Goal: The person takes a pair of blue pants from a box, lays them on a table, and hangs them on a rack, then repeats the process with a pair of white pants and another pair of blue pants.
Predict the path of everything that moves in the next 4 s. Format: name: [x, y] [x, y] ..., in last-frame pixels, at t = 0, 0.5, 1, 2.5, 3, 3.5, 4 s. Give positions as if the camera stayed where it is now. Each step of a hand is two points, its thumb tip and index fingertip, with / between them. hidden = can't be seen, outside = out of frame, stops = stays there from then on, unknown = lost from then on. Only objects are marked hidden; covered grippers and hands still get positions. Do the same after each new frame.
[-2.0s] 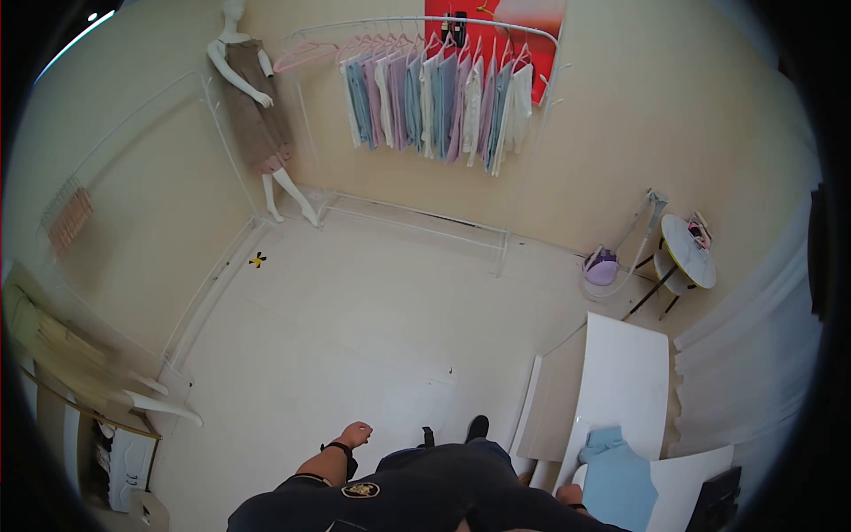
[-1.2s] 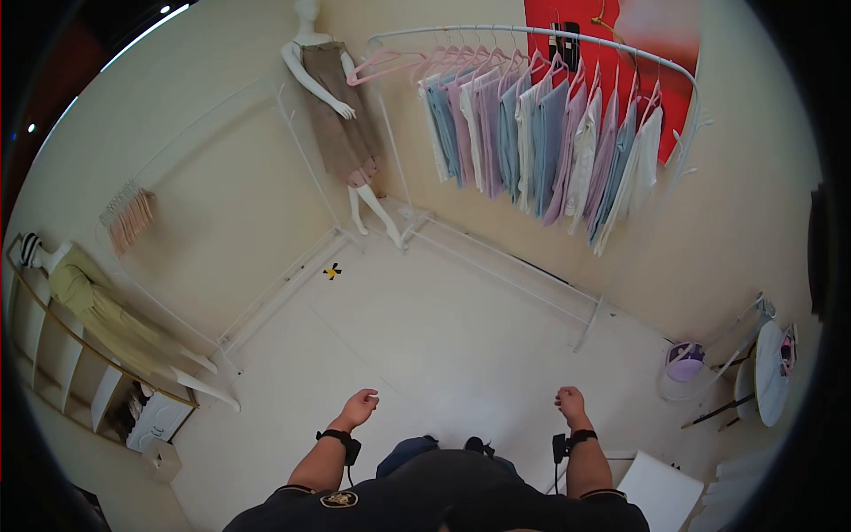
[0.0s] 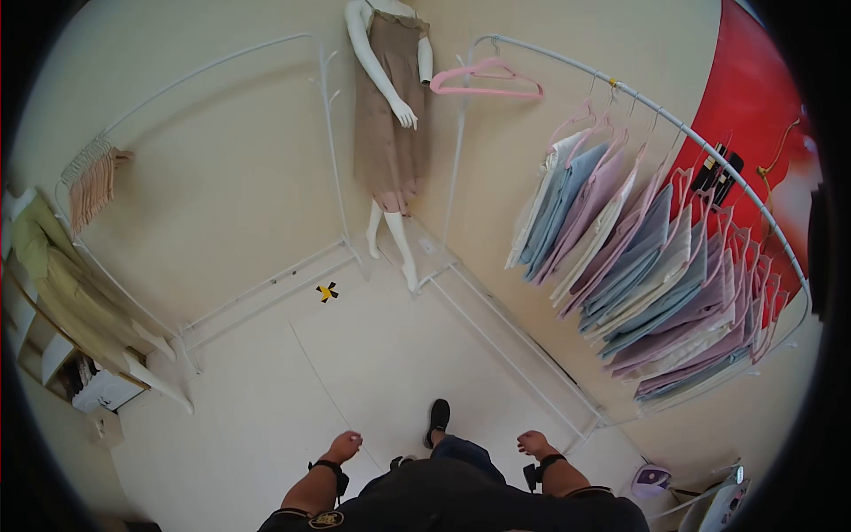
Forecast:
pink plastic hanger: [488, 82] [488, 82] [488, 82] [484, 82] [461, 126] [413, 185] [418, 238]
left hand: [360, 441]/[360, 440] [349, 407]/[347, 410] [383, 259]/[382, 257] [429, 83]/[428, 78] [399, 128]/[403, 124] [397, 161]/[400, 162] [419, 207]/[428, 204]
right hand: [518, 439]/[517, 441] [507, 363]/[508, 369] [480, 265]/[481, 264] [545, 90]/[546, 91] [514, 125]/[516, 125] [441, 218]/[445, 221] [411, 281]/[433, 285]

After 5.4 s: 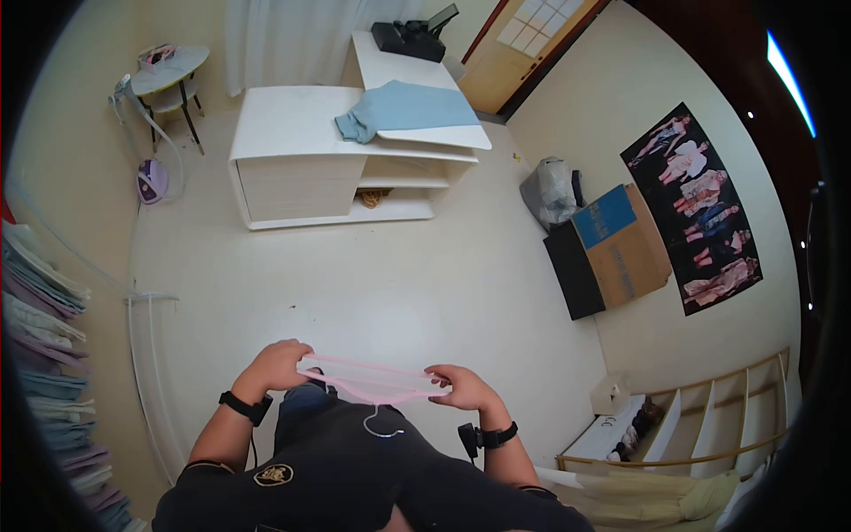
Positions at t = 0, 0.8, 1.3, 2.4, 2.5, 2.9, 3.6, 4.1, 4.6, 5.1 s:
pink plastic hanger: [374, 382] [441, 227] [433, 162] [423, 93] [424, 87] [421, 96] [418, 97] [424, 100] stops
light blue pants: [410, 109] [410, 109] [410, 109] [410, 109] [410, 109] [410, 109] [414, 115] [428, 112] [408, 110] [399, 117]
left hand: [315, 376]/[310, 360] [398, 206]/[396, 201] [412, 136]/[407, 113] [431, 90]/[427, 83] [430, 91]/[427, 84] [425, 98]/[422, 93] [419, 101]/[416, 94] [427, 102]/[426, 96] [427, 103]/[425, 97] [421, 106]/[415, 95]
right hand: [433, 400]/[428, 375] [480, 247]/[473, 236] [469, 187]/[467, 180] [443, 122]/[446, 118] [452, 123]/[455, 122] [481, 132]/[489, 133] [490, 116]/[484, 115] [517, 125]/[511, 126] [447, 102]/[446, 102] [432, 113]/[428, 115]

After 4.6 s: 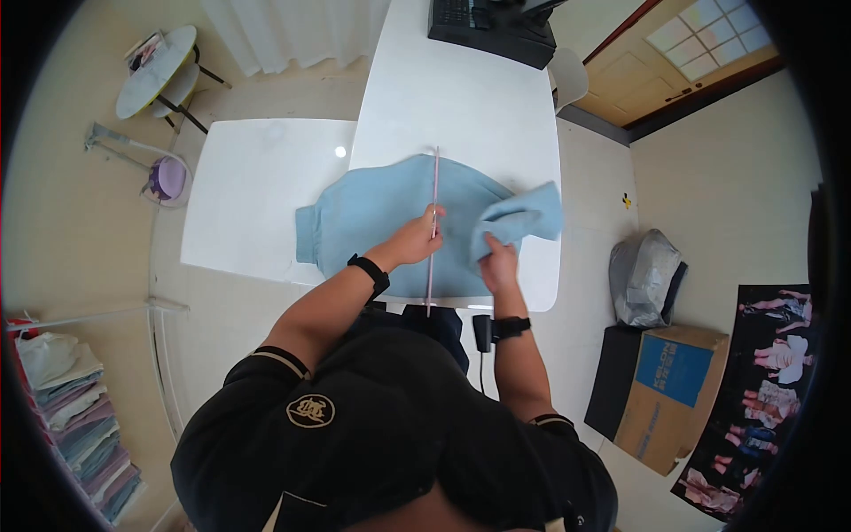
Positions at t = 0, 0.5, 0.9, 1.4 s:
pink plastic hanger: [433, 230] [434, 230] [451, 230] [471, 229]
light blue pants: [415, 219] [404, 219] [408, 215] [399, 230]
left hand: [440, 236]/[443, 216] [429, 238]/[427, 201] [439, 241]/[439, 220] [356, 220]/[361, 213]
right hand: [489, 236]/[489, 229] [450, 250]/[445, 248] [444, 256]/[444, 255] [465, 252]/[462, 256]

